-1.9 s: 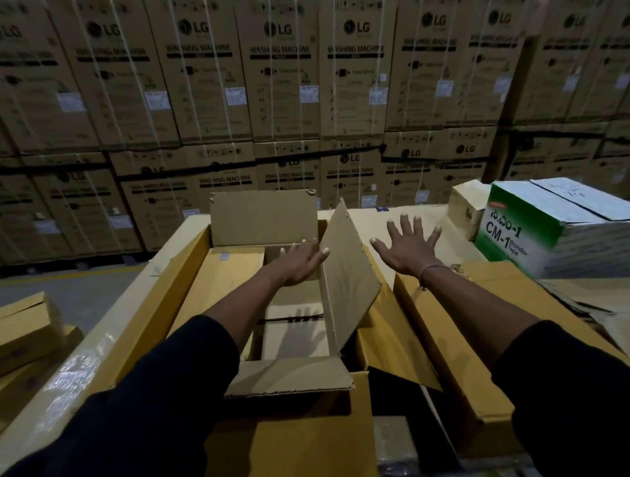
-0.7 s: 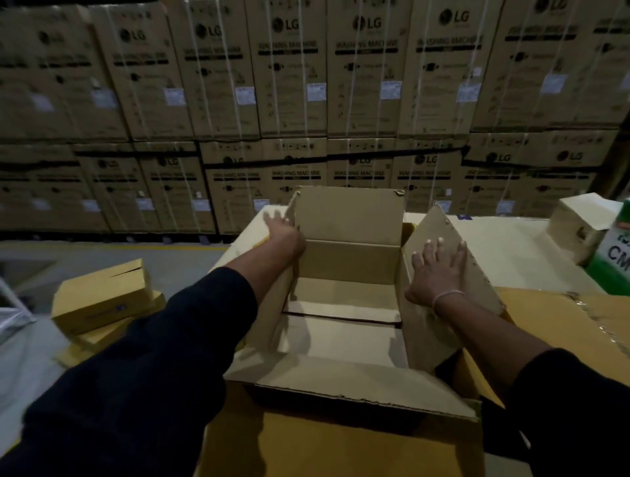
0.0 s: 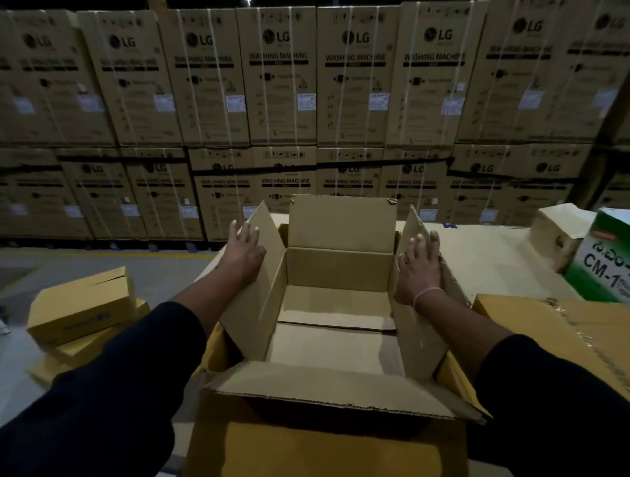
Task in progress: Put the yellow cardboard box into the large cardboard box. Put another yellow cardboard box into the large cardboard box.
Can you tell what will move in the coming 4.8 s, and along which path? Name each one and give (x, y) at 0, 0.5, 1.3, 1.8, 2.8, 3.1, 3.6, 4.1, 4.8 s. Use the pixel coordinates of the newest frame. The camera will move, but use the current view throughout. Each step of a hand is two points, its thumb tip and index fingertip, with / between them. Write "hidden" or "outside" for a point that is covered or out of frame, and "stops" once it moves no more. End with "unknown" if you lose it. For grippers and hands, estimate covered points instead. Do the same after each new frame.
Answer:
yellow cardboard box with printed tape: (571, 339) (571, 339) (571, 339) (571, 339) (571, 339) (571, 339) outside outside outside
left hand: (253, 273)/(258, 248) (255, 278)/(255, 258) (256, 270)/(251, 252) (283, 269)/(277, 241) (564, 279)/(537, 241) (596, 340)/(558, 303) (578, 374)/(529, 339) (594, 358)/(537, 341) outside/(597, 221)
right hand: (401, 286)/(409, 253) (417, 282)/(429, 253) (425, 287)/(431, 257) (409, 265)/(420, 237) (593, 292)/(618, 271) outside outside outside outside

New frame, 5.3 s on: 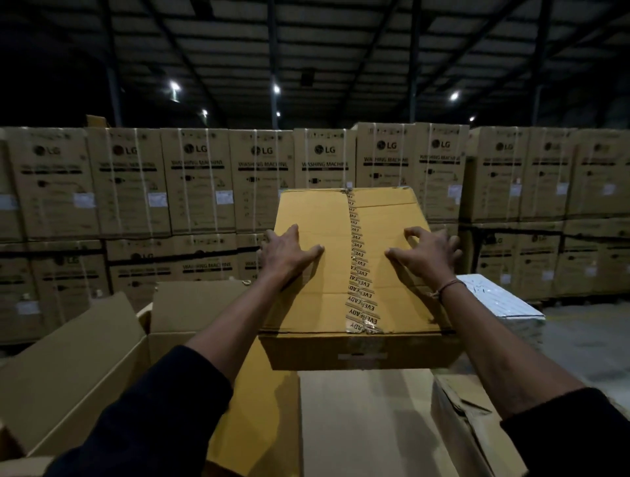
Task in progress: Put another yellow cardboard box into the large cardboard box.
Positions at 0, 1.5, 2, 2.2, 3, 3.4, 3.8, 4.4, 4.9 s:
yellow cardboard box with printed tape: (358, 266) (122, 313) (140, 344) (140, 346) (140, 366) (145, 382) (146, 387) (136, 384) (126, 387)
left hand: (323, 247)/(295, 229) (96, 295)/(80, 278) (118, 328)/(105, 311) (123, 334)/(112, 317) (120, 355)/(117, 339) (131, 372)/(121, 370) (140, 379)/(136, 366) (163, 372)/(162, 368) (76, 343)/(94, 333)
right hand: (387, 251)/(407, 235) (164, 303)/(190, 285) (173, 337)/(204, 319) (175, 339)/(206, 323) (180, 361)/(211, 344) (179, 377)/(205, 369) (177, 390)/(202, 384) (181, 373)/(207, 355) (149, 382)/(198, 360)

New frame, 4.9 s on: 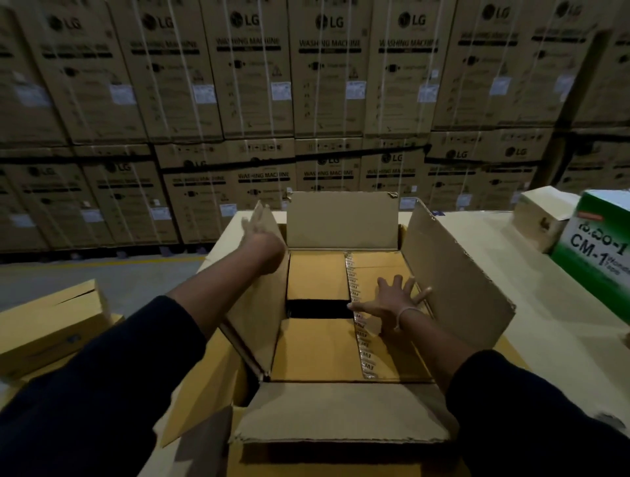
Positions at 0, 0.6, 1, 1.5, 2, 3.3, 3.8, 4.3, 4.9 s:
left hand: (264, 263)/(271, 251) (259, 289)/(261, 258) (281, 285)/(283, 262) (315, 309)/(317, 261) (321, 259)/(325, 242) (303, 259)/(310, 232) (289, 257)/(298, 228) (288, 273)/(295, 239) (297, 283)/(305, 245)
right hand: (350, 307)/(380, 283) (363, 281)/(370, 255) (437, 255)/(434, 255) (431, 284)/(433, 250) (426, 283)/(432, 247) (383, 295)/(390, 299) (401, 287)/(402, 293) (420, 400)/(411, 336) (395, 323)/(405, 278)

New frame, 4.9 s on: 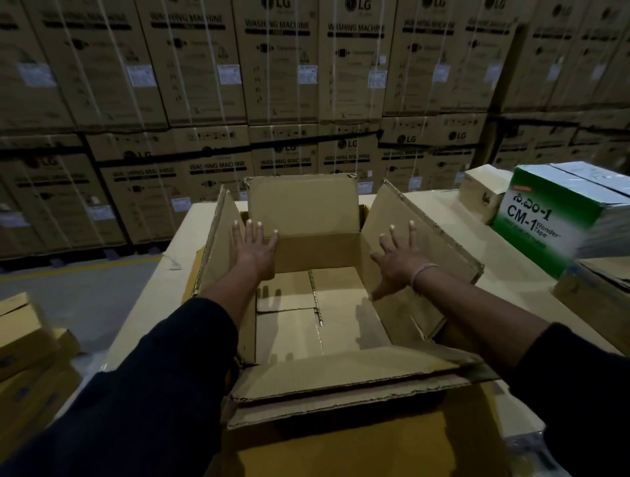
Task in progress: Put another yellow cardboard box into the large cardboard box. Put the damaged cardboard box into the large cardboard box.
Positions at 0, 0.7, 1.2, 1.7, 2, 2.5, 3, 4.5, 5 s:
damaged tan cardboard box with torn flaps: (598, 295) (598, 295) (598, 295) (598, 295) (598, 295) (598, 295) (598, 295) outside outside
left hand: (268, 269)/(273, 229) (283, 261)/(283, 219) (299, 231)/(282, 197) (401, 233)/(377, 190) (519, 242)/(491, 196) (611, 255)/(581, 221) outside/(614, 226) outside outside
right hand: (368, 296)/(374, 253) (363, 269)/(370, 225) (375, 235)/(394, 197) (481, 228)/(499, 193) (580, 242)/(599, 206) outside outside outside outside

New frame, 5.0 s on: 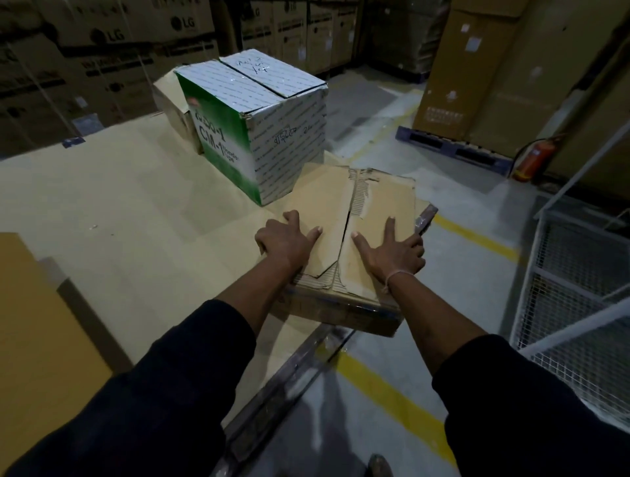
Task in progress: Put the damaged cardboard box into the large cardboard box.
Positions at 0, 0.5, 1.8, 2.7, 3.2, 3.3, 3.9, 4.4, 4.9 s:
damaged tan cardboard box with torn flaps: (346, 236) (351, 277) outside hidden hidden hidden outside outside outside
left hand: (320, 228)/(284, 215) (323, 274)/(279, 257) unknown
right hand: (356, 233)/(395, 218) (356, 279)/(394, 248) outside unknown

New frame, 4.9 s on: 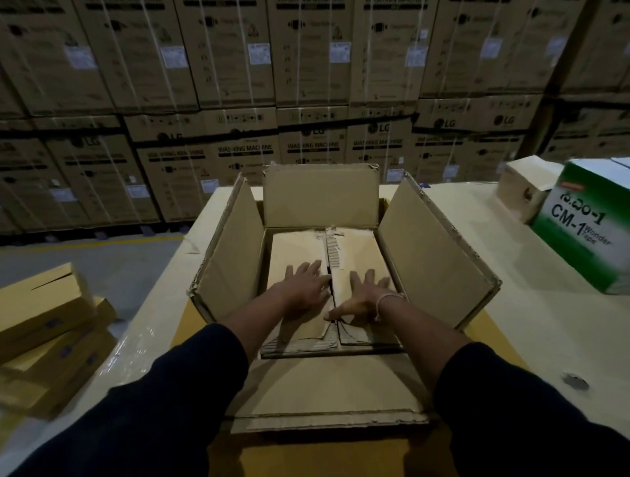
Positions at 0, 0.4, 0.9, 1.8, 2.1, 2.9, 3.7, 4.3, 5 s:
left hand: (330, 291)/(329, 272) (341, 282)/(333, 274) (278, 247)/(279, 233) (308, 265)/(310, 242) (311, 259)/(323, 235) (284, 231)/(295, 205) (273, 244)/(285, 213) (269, 249)/(269, 217) (256, 247)/(249, 233)
right hand: (328, 316)/(355, 271) (341, 281)/(358, 248) (417, 265)/(404, 251) (390, 268)/(401, 248) (393, 257)/(401, 238) (385, 260)/(395, 237) (366, 261)/(372, 269) (385, 355)/(377, 303) (377, 355)/(372, 305)

